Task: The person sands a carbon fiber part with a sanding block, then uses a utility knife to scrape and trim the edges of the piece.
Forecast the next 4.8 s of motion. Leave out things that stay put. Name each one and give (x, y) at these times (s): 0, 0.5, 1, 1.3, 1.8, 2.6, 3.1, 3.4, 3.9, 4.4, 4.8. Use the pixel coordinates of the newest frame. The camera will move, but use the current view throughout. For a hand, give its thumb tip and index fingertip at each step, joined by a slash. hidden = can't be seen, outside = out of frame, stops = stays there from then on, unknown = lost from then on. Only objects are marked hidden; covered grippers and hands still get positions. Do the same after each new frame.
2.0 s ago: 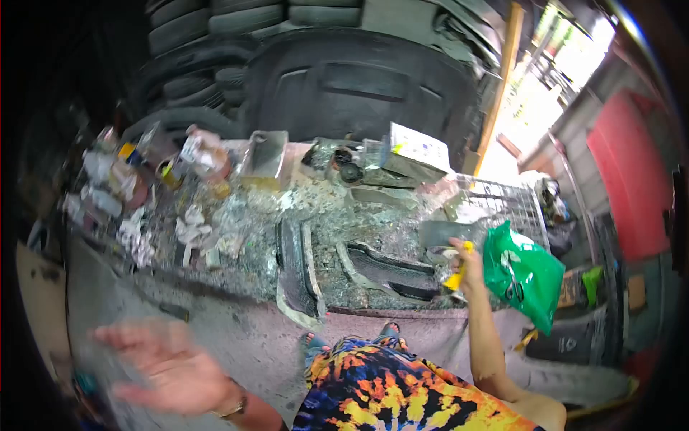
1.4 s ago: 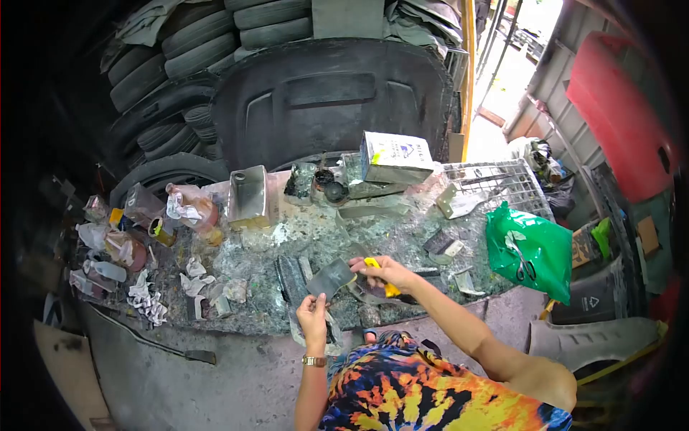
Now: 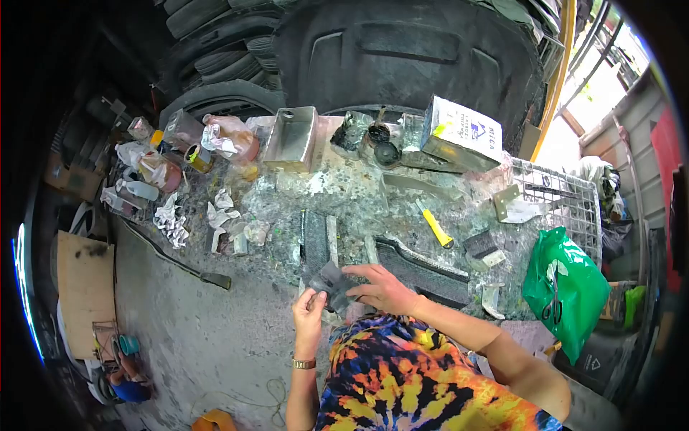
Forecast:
gray sandpaper piece: (333, 283) (330, 288) (330, 292) (334, 302) (330, 289) (332, 268) (317, 261) (315, 259) (296, 248) (291, 272) (293, 269)
carbon fiber part with green-marked white edge: (318, 252) (318, 252) (318, 252) (318, 252) (320, 261) (297, 256) (293, 264) (295, 264) (293, 274) (292, 284) (294, 284)
left hand: (322, 291)/(323, 294) (327, 295)/(330, 291) (327, 295)/(328, 293) (328, 307)/(330, 300) (298, 296)/(305, 296) (287, 298)/(288, 298) (273, 293)/(277, 294) (279, 291)/(287, 288) (278, 304)/(284, 300) stops
right hand: (362, 295)/(348, 290) (336, 283)/(339, 278) (333, 286)/(331, 267) (335, 304)/(330, 298) (331, 290)/(324, 276) (337, 270)/(335, 263) (315, 263)/(317, 249) (313, 269)/(312, 251) (306, 255)/(295, 244) (306, 282)/(285, 267) (302, 280)/(286, 268)

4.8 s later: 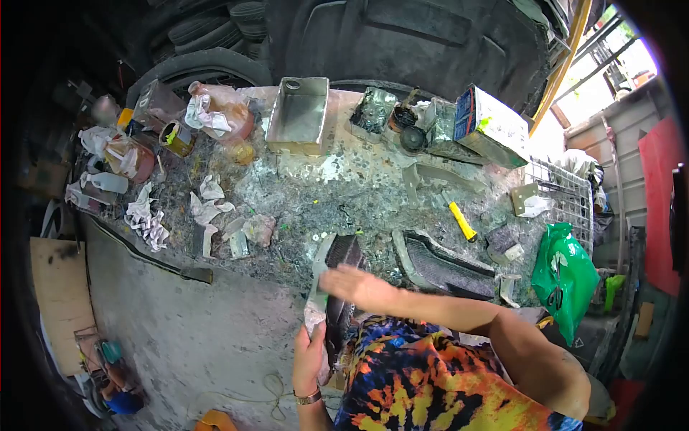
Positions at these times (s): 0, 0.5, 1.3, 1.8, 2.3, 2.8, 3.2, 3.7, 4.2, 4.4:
gray sandpaper piece: (332, 283) (329, 289) (334, 281) (339, 271) (339, 267) (382, 304) (369, 317) (376, 282) (396, 266) (422, 249)
carbon fiber part with green-marked white edge: (335, 301) (335, 299) (335, 297) (338, 293) (341, 295) (310, 255) (300, 249) (311, 238) (323, 232) (329, 236)
left hand: (321, 322)/(323, 315) (319, 322)/(321, 316) (325, 322)/(325, 316) (327, 321)/(325, 314) (330, 321)/(330, 313) (307, 299)/(305, 289) (308, 273)/(299, 261) (337, 265)/(323, 259) (282, 224)/(284, 220) (280, 249)/(275, 240)
right hand: (345, 295)/(323, 282) (345, 296)/(322, 287) (347, 292)/(329, 276) (350, 289)/(331, 269) (353, 278)/(333, 261) (391, 304)/(382, 296) (381, 316)/(369, 309) (384, 284)/(384, 277) (404, 269)/(405, 263) (427, 249)/(420, 241)

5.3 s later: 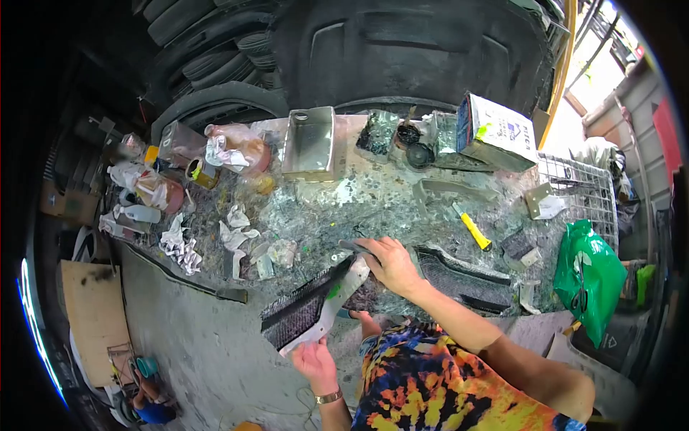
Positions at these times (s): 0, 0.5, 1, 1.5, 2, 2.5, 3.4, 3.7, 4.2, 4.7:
gray sandpaper piece: (358, 248) (375, 245) (336, 275) (322, 293) (320, 297) (329, 296) (341, 258) (324, 310) (331, 283) (329, 285)
left hand: (299, 343)/(292, 324) (303, 349)/(302, 333) (309, 348)/(313, 334) (303, 338)/(306, 329) (308, 332)/(311, 323) (316, 326)/(319, 316) (313, 330)/(318, 318) (315, 332)/(317, 313) (318, 330)/(324, 324) (317, 330)/(322, 325)
right hand: (368, 254)/(362, 239) (386, 253)/(378, 237) (347, 288)/(328, 270) (339, 305)/(313, 290) (342, 315)/(312, 292) (349, 315)/(327, 295) (350, 272)/(334, 251) (346, 318)/(326, 302) (344, 298)/(324, 279) (345, 302)/(325, 283)

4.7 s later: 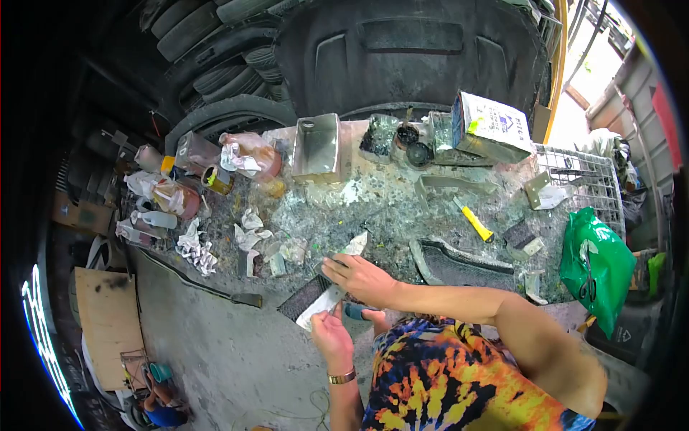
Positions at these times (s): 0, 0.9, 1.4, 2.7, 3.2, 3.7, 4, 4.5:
gray sandpaper piece: (333, 269) (334, 277) (335, 279) (341, 237) (334, 264) (335, 261) (332, 261) (339, 238)
left hand: (323, 314)/(328, 309) (313, 305)/(318, 303) (315, 308)/(317, 295) (311, 312)/(317, 305) (312, 306)/(317, 299) (319, 307)/(321, 295) (317, 304)/(323, 300) (317, 306)/(321, 305)
right hand: (348, 286)/(329, 267) (351, 292)/(331, 277) (351, 291)/(331, 278) (351, 250)/(334, 232) (343, 280)/(327, 261) (348, 274)/(330, 256) (347, 279)/(327, 259) (348, 250)/(330, 230)

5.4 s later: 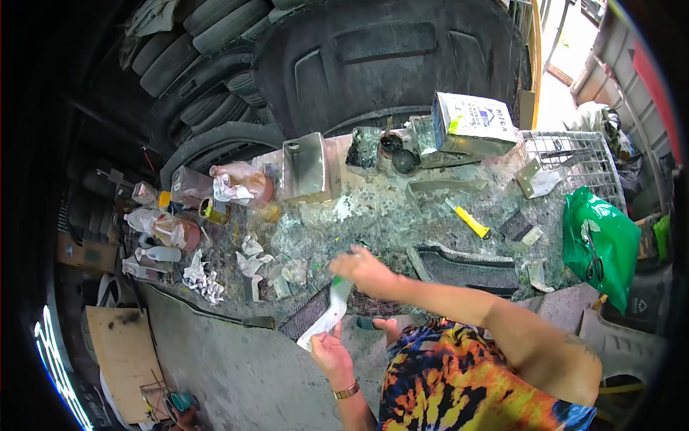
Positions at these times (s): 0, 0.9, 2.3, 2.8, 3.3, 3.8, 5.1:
gray sandpaper piece: (340, 266) (335, 285) (339, 281) (363, 292) (388, 303) (373, 322) (310, 298)
carbon fiber part with green-marked white edge: (327, 302) (324, 300) (328, 303) (324, 301) (328, 310) (327, 314) (295, 308)
left hand: (321, 332)/(323, 325) (316, 324)/(319, 320) (321, 329)/(325, 323) (313, 334)/(316, 325) (321, 345)/(320, 330) (290, 362)/(299, 330) (260, 328)/(278, 301)
right hand: (354, 277)/(332, 266) (353, 295)/(329, 282) (351, 287)/(329, 279) (373, 291)/(341, 267) (383, 296)/(361, 286) (375, 313)/(354, 299) (323, 313)/(307, 292)

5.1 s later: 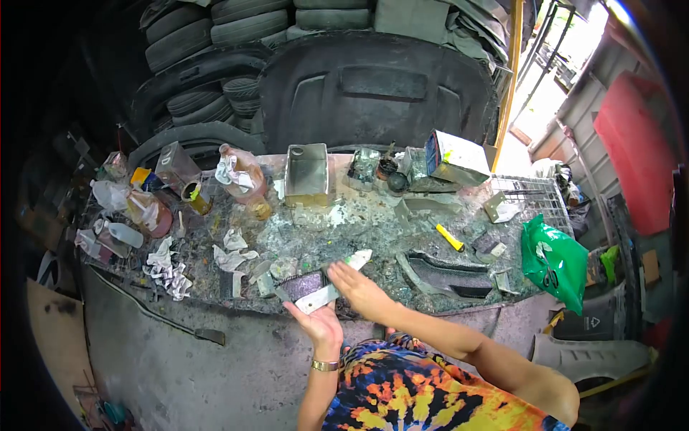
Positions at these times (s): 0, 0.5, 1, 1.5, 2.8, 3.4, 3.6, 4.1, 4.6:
gray sandpaper piece: (336, 274) (336, 281) (345, 273) (339, 263) (311, 275) (311, 277) (309, 277) (347, 261) (341, 266)
carbon fiber part with green-marked white edge: (321, 283) (322, 278) (332, 275) (326, 270) stops
left hand: (281, 303)/(296, 279) (282, 293)/(298, 270) (292, 292)/(309, 268) (287, 281)/(303, 260) (291, 284)/(315, 265) (287, 283)/(310, 268) (292, 282)/(315, 265) (284, 281)/(301, 260) (289, 275)/(316, 257)
right hand: (347, 290)/(334, 267) (343, 293)/(331, 271) (355, 289)/(340, 267) (345, 280)/(333, 256) (331, 296)/(317, 271) (332, 298)/(315, 275) (335, 296)/(320, 272) (360, 277)/(346, 253) (345, 283)/(332, 263)

